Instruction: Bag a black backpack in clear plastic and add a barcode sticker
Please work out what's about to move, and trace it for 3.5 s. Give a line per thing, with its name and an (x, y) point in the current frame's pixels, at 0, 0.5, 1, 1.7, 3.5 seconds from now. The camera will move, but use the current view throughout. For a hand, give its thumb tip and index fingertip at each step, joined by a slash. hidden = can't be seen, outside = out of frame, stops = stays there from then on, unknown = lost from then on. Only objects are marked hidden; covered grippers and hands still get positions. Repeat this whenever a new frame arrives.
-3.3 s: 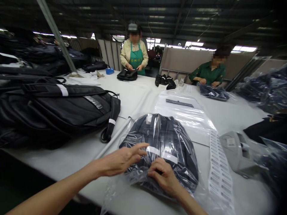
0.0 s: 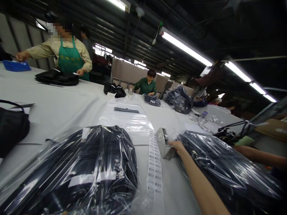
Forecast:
black backpack in clear plastic bag: hidden hidden (86, 192) (74, 187) outside
piece of clear tape: hidden (174, 150) (138, 163) outside hidden
right hand: (170, 138)/(171, 139) (174, 152)/(174, 155) (132, 169)/(133, 168) outside (83, 184)/(89, 174)

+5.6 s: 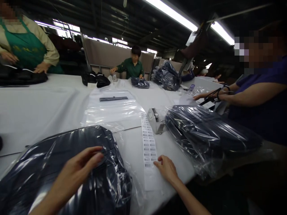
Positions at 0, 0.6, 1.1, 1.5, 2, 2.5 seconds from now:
black backpack in clear plastic bag: (72, 176) (72, 176) (72, 176) (72, 176) (21, 214) (15, 206)
barcode sticker: hidden (149, 163) (150, 162) (157, 156) (93, 146) (71, 155)
sheet of barcode stickers: (149, 148) (149, 145) (150, 143) (147, 147) (146, 134) (146, 134)
right hand: (156, 162)/(158, 163) (157, 162)/(157, 165) (155, 163)/(152, 159) (162, 157)/(161, 159) (94, 145)/(97, 149) (72, 153)/(78, 155)

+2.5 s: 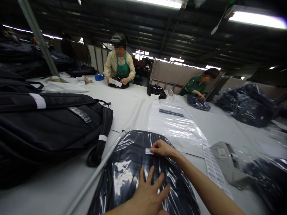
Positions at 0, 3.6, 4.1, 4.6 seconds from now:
black backpack in clear plastic bag: (141, 176) hidden outside hidden

